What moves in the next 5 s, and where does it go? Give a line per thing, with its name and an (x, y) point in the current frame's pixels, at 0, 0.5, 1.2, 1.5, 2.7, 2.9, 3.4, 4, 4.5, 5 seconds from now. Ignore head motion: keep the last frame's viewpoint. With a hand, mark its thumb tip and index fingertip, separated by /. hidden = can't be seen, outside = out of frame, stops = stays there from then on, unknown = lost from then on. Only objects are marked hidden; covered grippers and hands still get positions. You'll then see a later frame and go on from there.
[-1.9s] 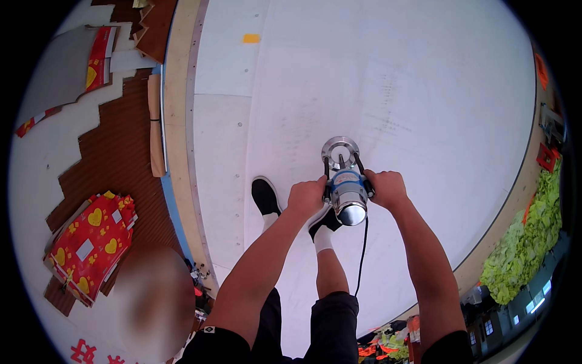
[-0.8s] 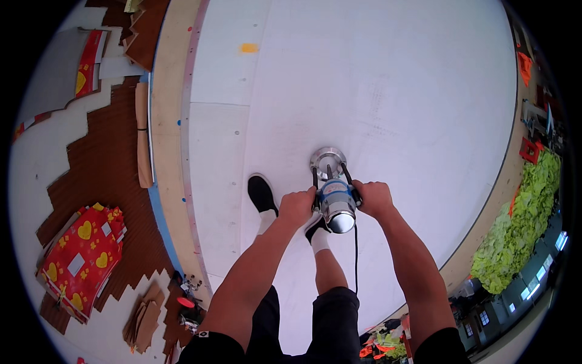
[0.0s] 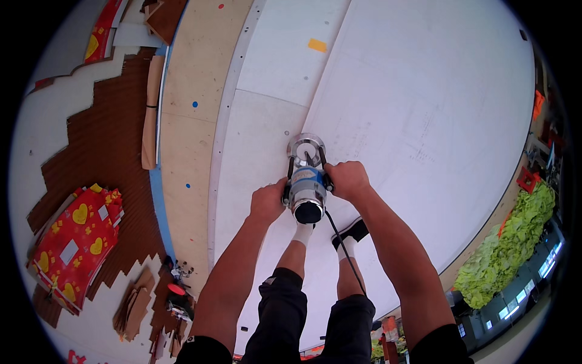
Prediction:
silver and blue electric cloth drill: (307, 180) (307, 178) (307, 177) (304, 174) (385, 185) (385, 185) (387, 183) (394, 179) (394, 183) (398, 185)
left hand: (284, 201)/(286, 179) (285, 201)/(286, 180) (289, 197)/(288, 177) (284, 193)/(286, 174) (356, 195)/(365, 176) (357, 195)/(364, 177) (359, 196)/(367, 176) (364, 202)/(360, 175) (331, 230)/(328, 231) (330, 219)/(338, 224)
right hand: (336, 182)/(334, 176) (335, 177)/(333, 171) (335, 174)/(332, 167) (333, 172)/(330, 165) (405, 195)/(404, 183) (406, 194)/(404, 183) (408, 192)/(406, 181) (404, 222)/(413, 182) (407, 218)/(415, 182) (411, 218)/(416, 181)

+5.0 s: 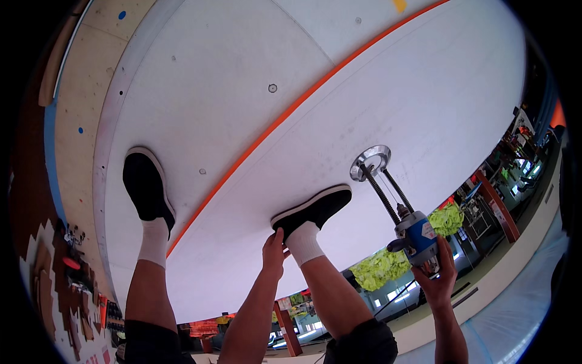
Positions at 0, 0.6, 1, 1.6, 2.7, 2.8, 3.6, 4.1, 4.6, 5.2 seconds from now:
silver and blue electric cloth drill: (409, 223) (410, 218) (409, 219) (407, 218) (408, 218) (407, 218) (406, 216) (402, 212) (404, 211) (430, 227)
left hand: (279, 229)/(284, 232) (390, 237)/(382, 223) (404, 246)/(395, 238) (404, 244)/(398, 233) (403, 245)/(399, 237) (403, 245)/(399, 237) (402, 242)/(398, 232) (389, 230)/(383, 221) (382, 220)/(368, 215) (343, 287)/(331, 277)
right hand: (418, 268)/(440, 232) (453, 252)/(447, 229) (459, 241)/(439, 229) (455, 237)/(437, 230) (455, 239)/(436, 232) (455, 239)/(436, 231) (452, 235)/(436, 228) (439, 226)/(428, 220) (434, 224)/(428, 218) (434, 236)/(437, 228)

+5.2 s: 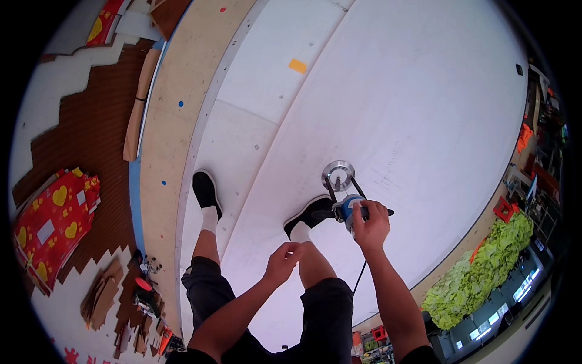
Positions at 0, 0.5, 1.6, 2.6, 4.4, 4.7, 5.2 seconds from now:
silver and blue electric cloth drill: (349, 200) (343, 201) (302, 181) (298, 181) (297, 175) stops
left hand: (301, 249)/(299, 247) (286, 257)/(285, 252) (279, 249)/(283, 243) (280, 242)/(284, 239) (266, 222)/(277, 216) (281, 227)/(287, 219) (278, 237)/(283, 233)
right hand: (356, 207)/(364, 202) (351, 235)/(361, 204) (317, 217)/(320, 179) (312, 218)/(315, 181) (313, 177)/(324, 172) (312, 177)/(319, 169) (311, 176)/(317, 169)

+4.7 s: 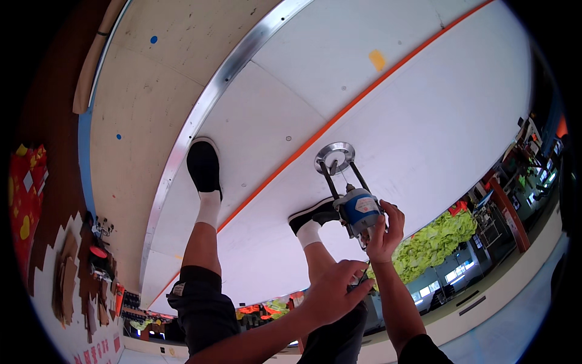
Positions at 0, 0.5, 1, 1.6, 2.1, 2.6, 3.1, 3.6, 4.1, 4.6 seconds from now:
silver and blue electric cloth drill: (355, 200) (357, 202) (371, 218) (367, 230) (323, 280) (318, 276) (318, 291) (299, 291) (255, 294) (248, 288)
left hand: (371, 282)/(365, 266) (349, 279)/(347, 269) (322, 270)/(319, 260) (314, 276)/(314, 259) (290, 288)/(293, 274) (294, 298)/(300, 283) (302, 312)/(302, 302) (283, 309)/(281, 300) (244, 311)/(235, 303) (238, 306)/(231, 298)
right hand: (381, 215)/(383, 203) (380, 213)/(383, 203) (373, 227)/(389, 215) (355, 258)/(374, 236) (324, 314)/(340, 298) (411, 354)/(428, 336) outside outside (324, 338)/(324, 337) (351, 348)/(354, 342)

